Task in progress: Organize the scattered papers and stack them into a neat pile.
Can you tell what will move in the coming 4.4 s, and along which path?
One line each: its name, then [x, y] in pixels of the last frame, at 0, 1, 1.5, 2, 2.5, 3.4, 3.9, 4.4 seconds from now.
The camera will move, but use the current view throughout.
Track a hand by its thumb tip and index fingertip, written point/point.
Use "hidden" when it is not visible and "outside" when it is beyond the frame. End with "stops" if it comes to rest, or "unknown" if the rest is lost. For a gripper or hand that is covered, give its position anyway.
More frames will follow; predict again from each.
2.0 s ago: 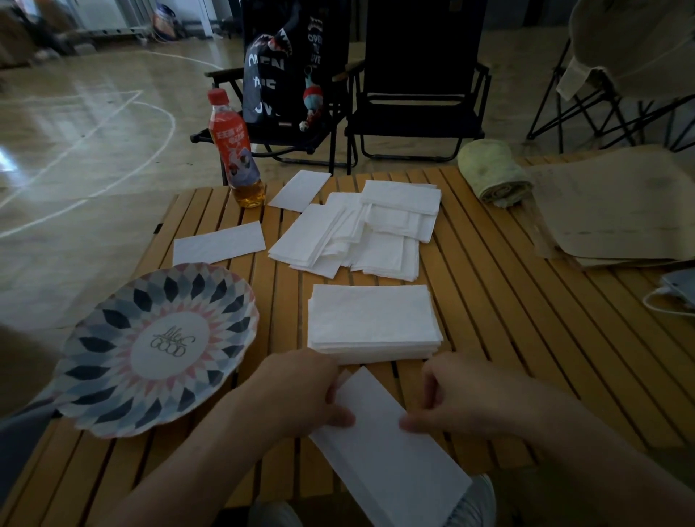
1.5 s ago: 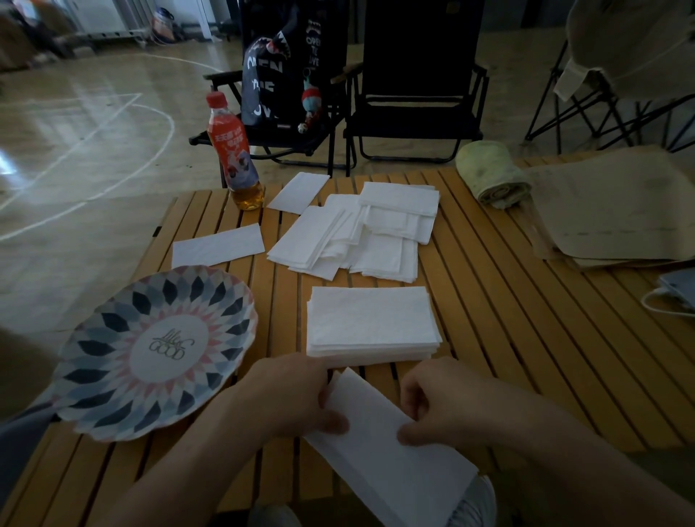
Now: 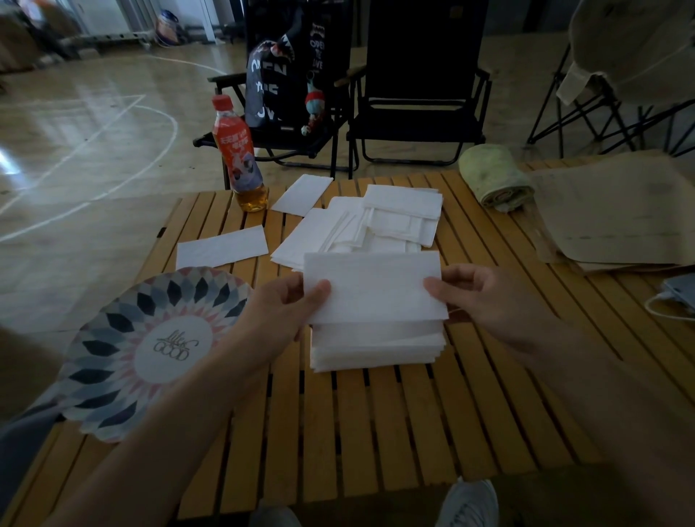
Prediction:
white paper napkin: [375, 287] [367, 302] [376, 314] [377, 319] [375, 325] stops
white paper napkin: [306, 235] [306, 235] [306, 235] [306, 235] [317, 236] [302, 211] [342, 245] [360, 267]
left hand: [325, 280]/[330, 289] [327, 300]/[313, 295] [329, 306]/[319, 293] [352, 331]/[356, 313] [297, 265]/[289, 257] [261, 209]/[251, 202] [283, 251]/[287, 241] [295, 253]/[301, 246]
right hand: [427, 283]/[424, 282] [410, 307]/[424, 297] [424, 312]/[432, 294] [402, 315]/[398, 306] [422, 293]/[422, 297] [421, 291]/[421, 297] [420, 284]/[416, 278] [440, 243]/[414, 262]

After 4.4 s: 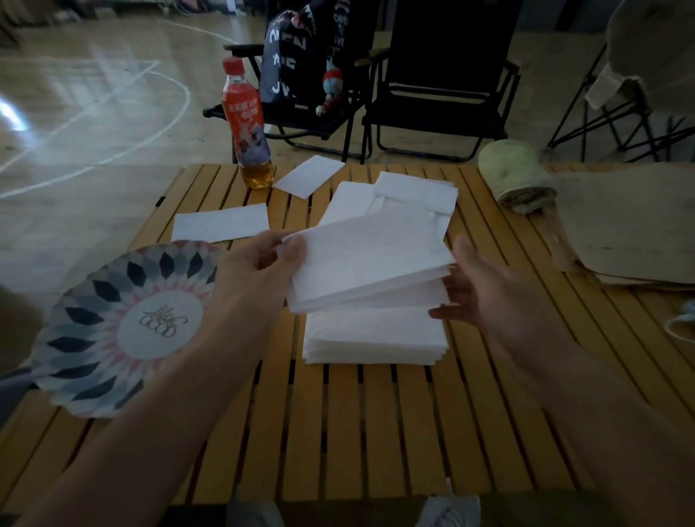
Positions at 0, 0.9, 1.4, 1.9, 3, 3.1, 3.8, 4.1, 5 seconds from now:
white paper napkin: [367, 255] [390, 275] [383, 312] hidden hidden hidden hidden hidden hidden
white paper napkin: hidden [541, 238] [540, 239] [440, 248] [375, 306] [373, 308] hidden hidden hidden
white paper napkin: hidden [546, 241] [548, 247] [453, 301] [498, 277] [492, 275] [385, 285] [373, 303] [387, 311]
left hand: [297, 235]/[305, 228] [319, 242]/[332, 243] [335, 268]/[335, 268] [380, 261]/[386, 259] [344, 274]/[351, 276] [343, 275]/[347, 276] [343, 262]/[331, 253] [335, 269]/[321, 260] [333, 271]/[334, 267]
right hand: [457, 238]/[426, 256] [587, 223]/[586, 220] [590, 223]/[584, 222] [502, 235]/[475, 215] [544, 231]/[537, 216] [538, 231]/[529, 217] [445, 269]/[444, 262] [418, 307]/[421, 304] [432, 305]/[435, 308]

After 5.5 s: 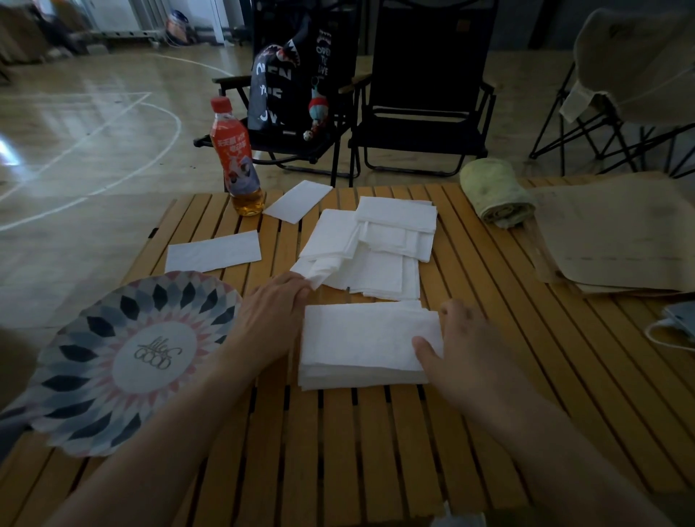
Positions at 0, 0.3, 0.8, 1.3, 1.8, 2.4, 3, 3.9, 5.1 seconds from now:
white paper napkin: [314, 268] [310, 264] [298, 254] [361, 297] [365, 335] [368, 339] [368, 339] [368, 339] hidden
white paper napkin: hidden hidden hidden hidden [331, 235] [331, 235] [342, 234] [369, 288] [366, 333]
left hand: [306, 289]/[308, 290] [287, 282]/[290, 273] [279, 247]/[276, 244] [311, 276]/[316, 288] [323, 315]/[311, 331] [315, 271]/[309, 264] [322, 235]/[318, 238] [303, 273]/[302, 274] [322, 318]/[311, 319]
right hand: [411, 333]/[434, 304] [394, 336]/[425, 290] [398, 306]/[422, 269] [411, 302]/[405, 306] [409, 329]/[424, 349] [428, 316]/[440, 307] [421, 311]/[430, 312] [422, 283]/[422, 284] [414, 324]/[426, 335]

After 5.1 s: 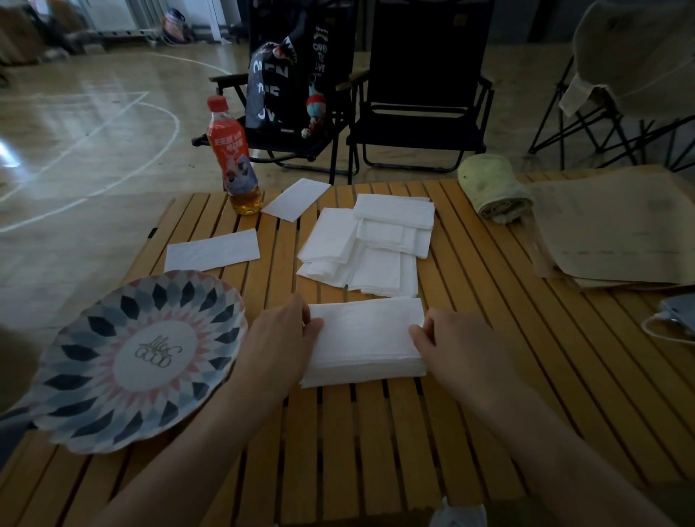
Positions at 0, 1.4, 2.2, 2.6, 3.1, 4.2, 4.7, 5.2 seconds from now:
white paper napkin: [212, 251] [337, 241] [365, 330] [365, 330] [366, 330] [365, 347] stops
white paper napkin: [329, 234] [329, 234] [329, 234] [329, 234] [329, 234] [343, 241] [368, 299] [355, 298]
left hand: [320, 315]/[309, 316] [302, 242]/[291, 232] [320, 316]/[306, 324] [318, 320]/[301, 296] [345, 341]/[346, 315] [321, 245]/[320, 233] [312, 274]/[319, 264] [315, 276]/[329, 266]
right hand: [411, 320]/[423, 331] [378, 303]/[388, 280] [409, 322]/[414, 322] [407, 323]/[416, 311] [375, 334]/[374, 319] [390, 306]/[389, 294] [410, 273]/[421, 257] [393, 278]/[382, 292]

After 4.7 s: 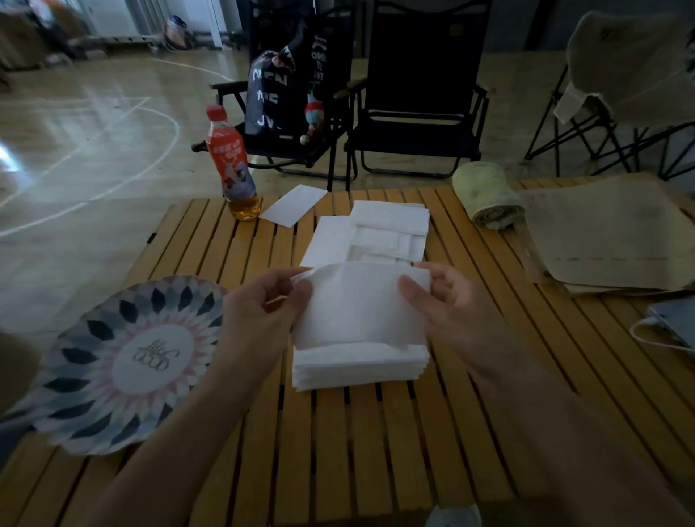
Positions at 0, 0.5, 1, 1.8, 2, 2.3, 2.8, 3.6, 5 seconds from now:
white paper napkin: [361, 304] [348, 303] [356, 302] [358, 335] [360, 339] [355, 338] [355, 338] hidden hidden
white paper napkin: [330, 239] [330, 239] [330, 239] [330, 239] [330, 239] [330, 239] [341, 231] [377, 302] [373, 358]
left hand: [306, 281]/[313, 270] [308, 282]/[322, 273] [314, 276]/[331, 258] [315, 312]/[302, 293] [319, 323]/[308, 301] [316, 285]/[319, 265] [331, 244]/[326, 244] [374, 321]/[373, 303] [302, 278]/[320, 296]
right hand: [401, 280]/[413, 263] [385, 284]/[375, 298] [393, 285]/[380, 293] [394, 324]/[404, 327] [395, 327]/[415, 322] [401, 313]/[412, 300] [407, 306]/[413, 300] [403, 289]/[370, 300] [389, 325]/[365, 318]

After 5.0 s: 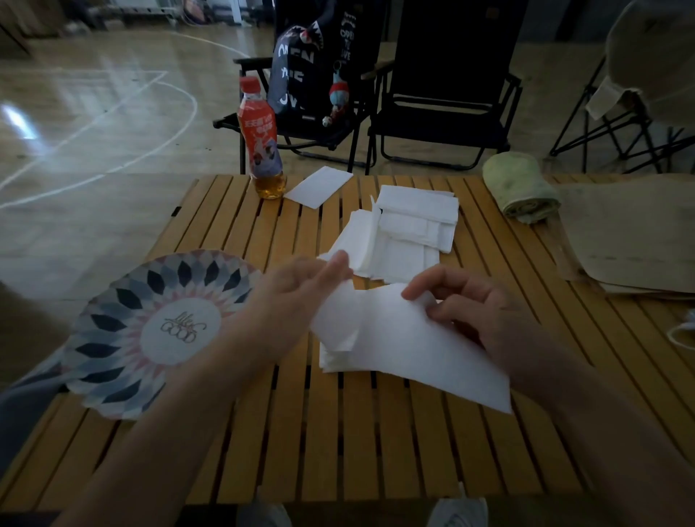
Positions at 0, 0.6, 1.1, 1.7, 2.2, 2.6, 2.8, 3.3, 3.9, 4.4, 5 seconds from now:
white paper napkin: [424, 342] [397, 312] [387, 321] [392, 323] hidden hidden hidden hidden hidden hidden hidden
white paper napkin: [337, 315] [313, 325] [350, 279] [358, 262] [390, 313] [383, 322] [381, 322] [381, 330] stops
white paper napkin: [347, 239] [347, 239] [347, 239] [347, 239] [347, 239] [347, 239] [347, 239] [370, 226] [423, 250] [386, 272] [360, 257]
left hand: [347, 257]/[359, 278] [341, 268]/[333, 278] [337, 291]/[329, 295] [350, 277]/[360, 239] [340, 287]/[334, 299] [339, 306]/[327, 317] [340, 308]/[322, 296] [385, 263]/[361, 247] [365, 252]/[380, 239] [308, 231]/[338, 238] [310, 224]/[352, 225]
right hand: [435, 310]/[410, 302] [439, 301]/[430, 279] [425, 300]/[433, 299] [412, 282]/[442, 244] [432, 290]/[428, 290] [422, 297]/[432, 296] [421, 302]/[439, 290] [440, 292]/[445, 284] [463, 241]/[430, 258] [433, 284]/[420, 280] [422, 288]/[406, 294]

